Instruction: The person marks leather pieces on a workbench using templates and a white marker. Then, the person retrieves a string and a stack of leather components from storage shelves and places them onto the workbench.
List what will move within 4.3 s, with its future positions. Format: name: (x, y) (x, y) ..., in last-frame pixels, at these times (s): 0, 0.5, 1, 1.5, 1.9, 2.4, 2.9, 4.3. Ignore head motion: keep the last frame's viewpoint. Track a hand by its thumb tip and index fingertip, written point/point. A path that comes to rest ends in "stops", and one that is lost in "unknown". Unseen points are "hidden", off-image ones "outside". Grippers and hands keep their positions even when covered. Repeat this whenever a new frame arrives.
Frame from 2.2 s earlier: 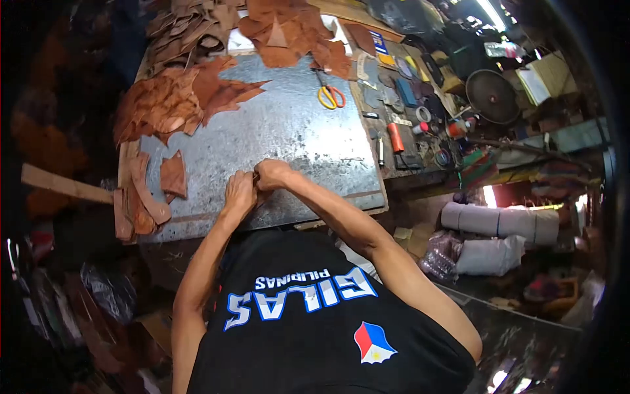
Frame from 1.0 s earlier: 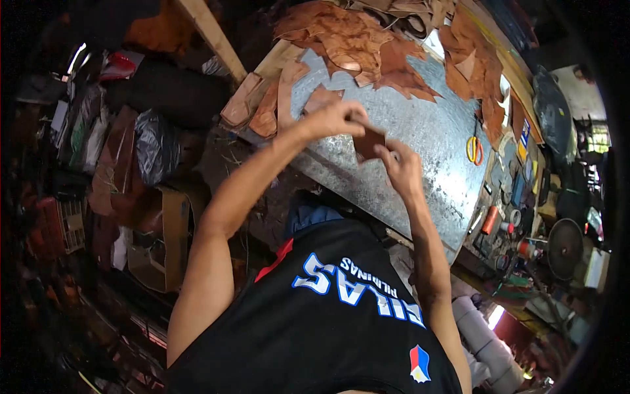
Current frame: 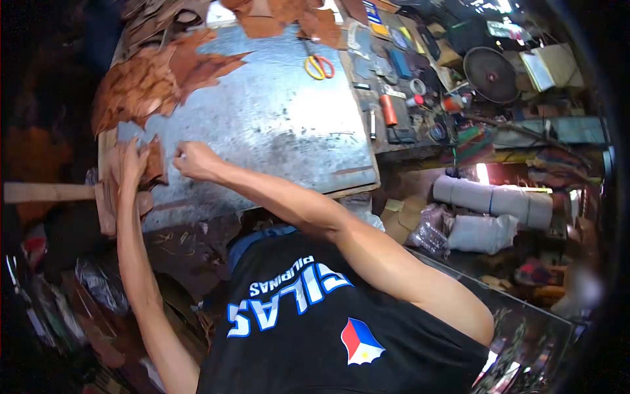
green plastic string: hidden hidden hidden (172, 344) (172, 344) (172, 344) (172, 344) (223, 358)
left hand: (145, 151)/(135, 135) (122, 187)/(100, 176) (213, 334)/(202, 329) outside/(253, 393) outside outside outside outside
right hand: (176, 159)/(181, 158) (374, 101)/(374, 101) (226, 297)/(215, 298) (214, 257)/(204, 258) (175, 314)/(174, 311) (125, 340)/(126, 334) (141, 357)/(144, 355) (201, 382)/(207, 383)

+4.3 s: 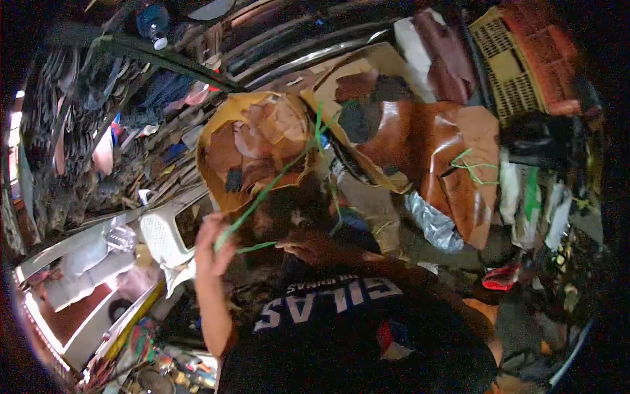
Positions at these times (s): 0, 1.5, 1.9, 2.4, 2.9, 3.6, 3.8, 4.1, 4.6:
green plastic string: (276, 182) (287, 318) (237, 351) (248, 386) (248, 372) (262, 362) (266, 361) (266, 361) hidden
left hand: (212, 221)/(221, 214) (234, 393)/(223, 386) outside outside outside/(313, 393) (295, 361)/(303, 362) (299, 354)/(306, 351) (285, 338)/(293, 330) (210, 258)/(208, 240)
right hand: (289, 250)/(280, 246) (222, 271)/(220, 268) (241, 385)/(245, 383) (161, 386)/(157, 382) outside (241, 390)/(244, 393) (245, 387)/(248, 390) (267, 370)/(265, 369) (278, 326)/(281, 322)

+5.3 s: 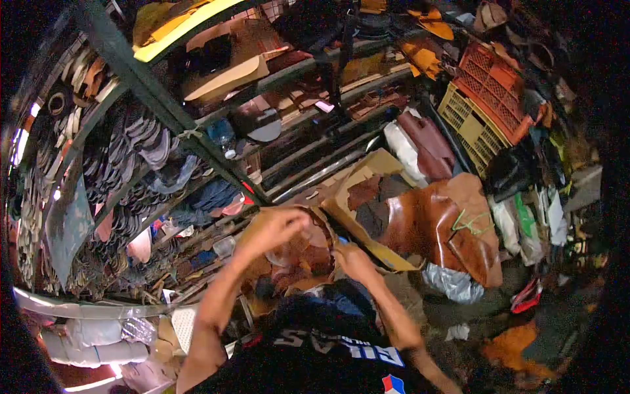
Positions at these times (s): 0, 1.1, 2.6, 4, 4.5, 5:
stack of rectangular leather panels with pink tag: (310, 98) (322, 95) (315, 96) (340, 135) (295, 218) (270, 357)
stack of oval brown leather pieces: hidden (314, 92) (310, 93) (352, 150) (319, 234) (285, 352)
left hand: (304, 222)/(304, 217) (295, 97)/(299, 96) (296, 106)/(300, 111) (307, 130)/(310, 131) (259, 227)/(271, 217) (236, 365)/(242, 347)
right hand: (337, 254)/(336, 249) (334, 89)/(338, 97) (327, 88)/(324, 89) (377, 163)/(378, 160) (356, 242)/(354, 231) (319, 355)/(311, 340)

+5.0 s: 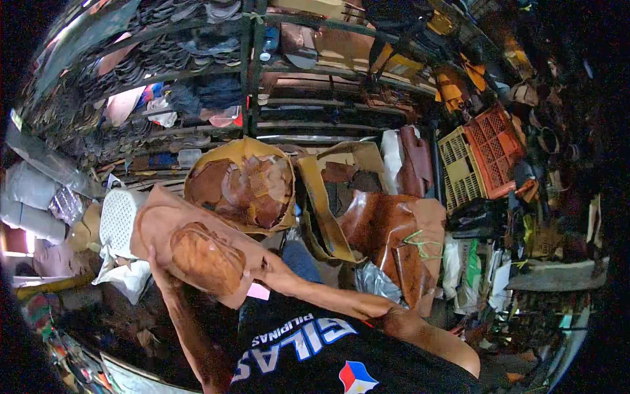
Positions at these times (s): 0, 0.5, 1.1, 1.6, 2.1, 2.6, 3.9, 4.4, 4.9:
green plastic string: hidden outside outside outside outside outside outside (168, 393) (157, 392)
stack of rectangular leather panels with pink tag: (195, 244) (171, 294) (166, 384) outside outside stops
stack of oval brown leather pieces: (208, 257) (178, 300) (158, 367) outside outside outside outside outside outside
left hand: (152, 245)/(166, 231) (137, 309)/(141, 301) outside outside outside outside outside outside outside
right hand: (245, 271)/(243, 252) (214, 302)/(203, 288) (164, 349)/(157, 344) outside outside outside outside outside outside

